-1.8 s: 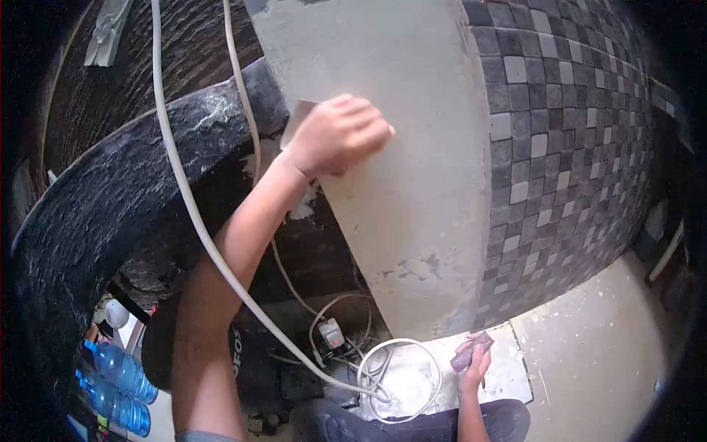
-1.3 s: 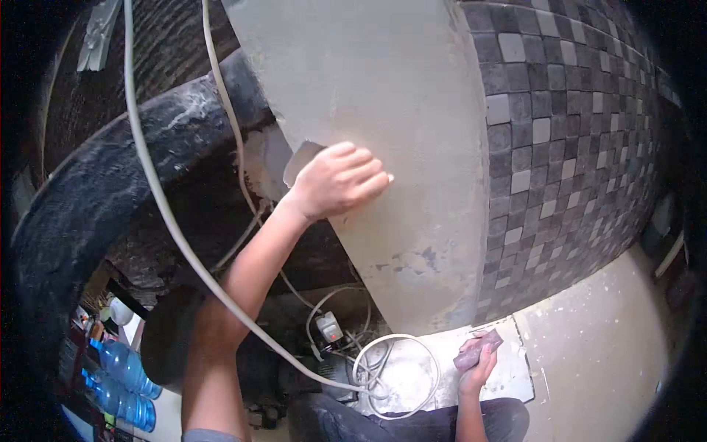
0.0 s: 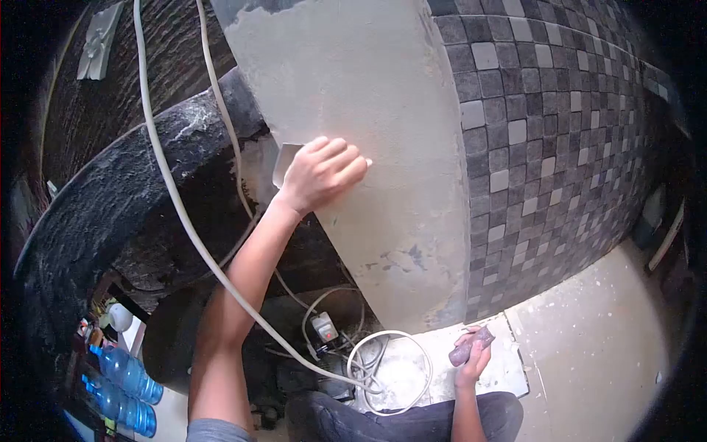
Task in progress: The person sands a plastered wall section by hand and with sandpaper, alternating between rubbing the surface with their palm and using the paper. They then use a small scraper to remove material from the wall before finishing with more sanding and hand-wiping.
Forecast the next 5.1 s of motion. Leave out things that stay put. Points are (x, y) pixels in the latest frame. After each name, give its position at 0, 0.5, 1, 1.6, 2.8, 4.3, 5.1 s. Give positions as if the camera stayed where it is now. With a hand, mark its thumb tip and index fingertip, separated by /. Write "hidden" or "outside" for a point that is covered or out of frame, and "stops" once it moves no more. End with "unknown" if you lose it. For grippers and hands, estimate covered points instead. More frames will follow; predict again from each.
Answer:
folded sandpaper sheet: (285, 162) (287, 176) (271, 154) (338, 303) (413, 355) (432, 350) (436, 350)
rolled purple sandpaper: (471, 346) (460, 350) (457, 350) (456, 344) (441, 353) (460, 347) (463, 346)
left hand: (358, 145)/(348, 150) (364, 176)/(355, 179) (344, 116)/(339, 122) (392, 302)/(385, 303) (327, 132)/(314, 83) (325, 293)/(343, 262) (319, 252)/(336, 222)
right hand: (479, 341)/(471, 330) (465, 345)/(460, 334) (462, 346)/(457, 334) (450, 344)/(447, 336) (425, 349)/(426, 344) (445, 348)/(445, 339) (449, 350)/(448, 338)

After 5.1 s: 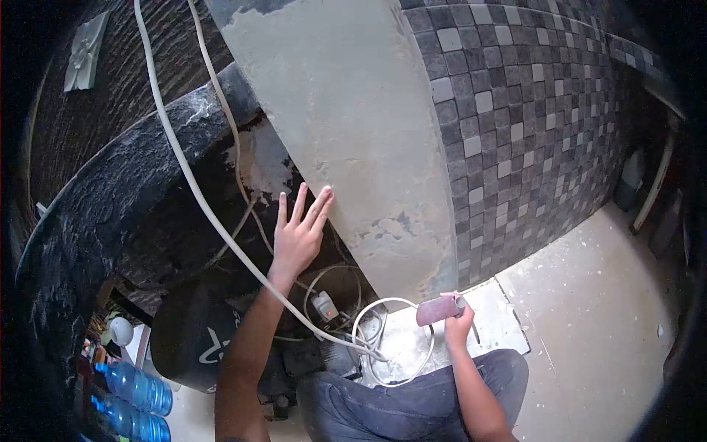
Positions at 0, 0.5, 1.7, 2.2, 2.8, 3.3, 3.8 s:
folded sandpaper sheet: (434, 311) (432, 311) (354, 307) (392, 220) (364, 162) (377, 140) (343, 92)
rolled purple sandpaper: (460, 304) (458, 305) (375, 315) (343, 306) stops
left hand: (316, 224)/(329, 193) (317, 235)/(330, 197) (370, 332)/(355, 315) (341, 322)/(339, 317) (338, 313)/(338, 312) stops
right hand: (446, 309)/(444, 297) (446, 311)/(443, 297) (353, 312)/(360, 303) (400, 241)/(400, 217) (369, 148)/(369, 146) (367, 131)/(379, 134) (340, 66)/(353, 63)

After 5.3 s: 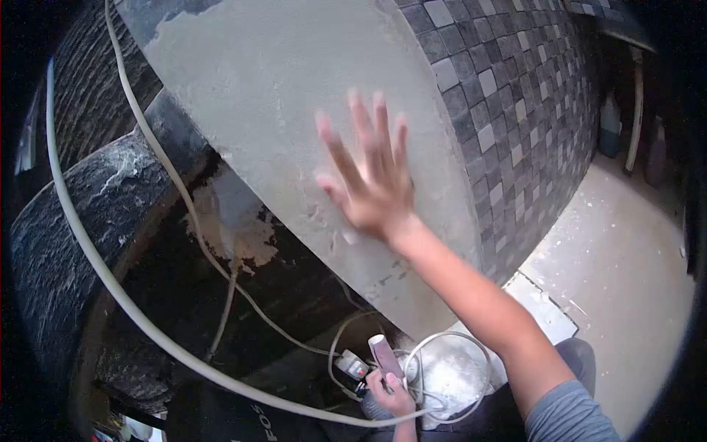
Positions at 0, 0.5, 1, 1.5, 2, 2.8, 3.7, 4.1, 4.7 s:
folded sandpaper sheet: (353, 233) (389, 193) (385, 234) (380, 225) (369, 230) (249, 208) (272, 92) (219, 141) (247, 196)
rolled purple sandpaper: (386, 358) (378, 365) (376, 366) (368, 366) (361, 367) (360, 366) (368, 360) stops
left hand: (392, 374)/(388, 373) (385, 380)/(380, 380) (381, 380)/(376, 378) (375, 380)/(374, 380) (367, 382)/(373, 380) (367, 381)/(375, 378) (371, 378)/(376, 378) (371, 378)/(374, 378) (377, 377)/(377, 376)
right hand: (312, 180)/(317, 120) (302, 172)/(285, 133) (307, 212)/(266, 216) (303, 199)/(263, 195) (295, 210)/(260, 209) (247, 140)/(188, 128) (209, 79)/(185, 16) (240, 88)/(205, 19) (258, 142)/(199, 110)

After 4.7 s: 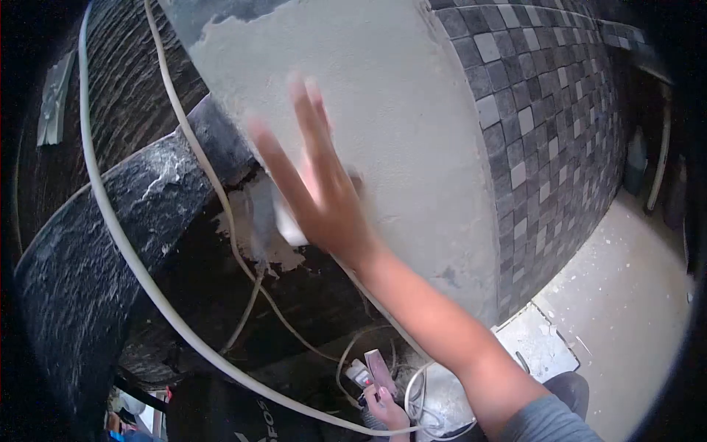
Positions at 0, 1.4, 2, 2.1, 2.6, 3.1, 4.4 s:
folded sandpaper sheet: (293, 219) (454, 365) (488, 333) (489, 332) (486, 334) (486, 334) (411, 393)
rolled purple sandpaper: (380, 372) hidden hidden hidden hidden hidden (404, 397)
left hand: (382, 389)/(382, 389) (435, 384)/(433, 369) (363, 267)/(354, 225) (368, 279)/(361, 239) (377, 320)/(383, 288) (402, 263)/(412, 214) (412, 401)/(404, 383)
right hand: (305, 163)/(253, 132) (459, 373)/(459, 358) (498, 331)/(494, 336) (498, 331)/(494, 337) (494, 334)/(491, 340) (496, 332)/(492, 337) (416, 394)/(415, 383)

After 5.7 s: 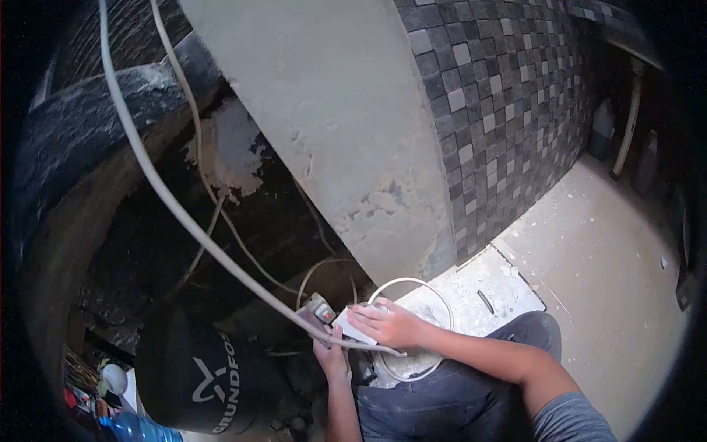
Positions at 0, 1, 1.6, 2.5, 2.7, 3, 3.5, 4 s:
folded sandpaper sheet: (352, 326) (401, 163) (459, 229) (490, 233) stops
rolled purple sandpaper: (313, 322) (311, 321) (304, 327) (299, 333) (298, 331) (304, 329) (312, 323) (294, 343)
thick white looped cable: (213, 249) (213, 249) (213, 249) (213, 249) (213, 249) (213, 249) (213, 249) (200, 274)
left hand: (336, 327)/(329, 326) (326, 323)/(330, 321) (314, 329)/(324, 333) (305, 332)/(322, 335) (306, 332)/(323, 336) (315, 330)/(329, 336) (319, 329)/(333, 336) (299, 340)/(310, 343)
right hand: (371, 337)/(352, 319) (379, 208)/(365, 182) (466, 244)/(462, 232) (502, 235)/(497, 233) (500, 236)/(496, 232) (499, 235)/(495, 233) (501, 235)/(497, 230) (493, 240)/(487, 239)

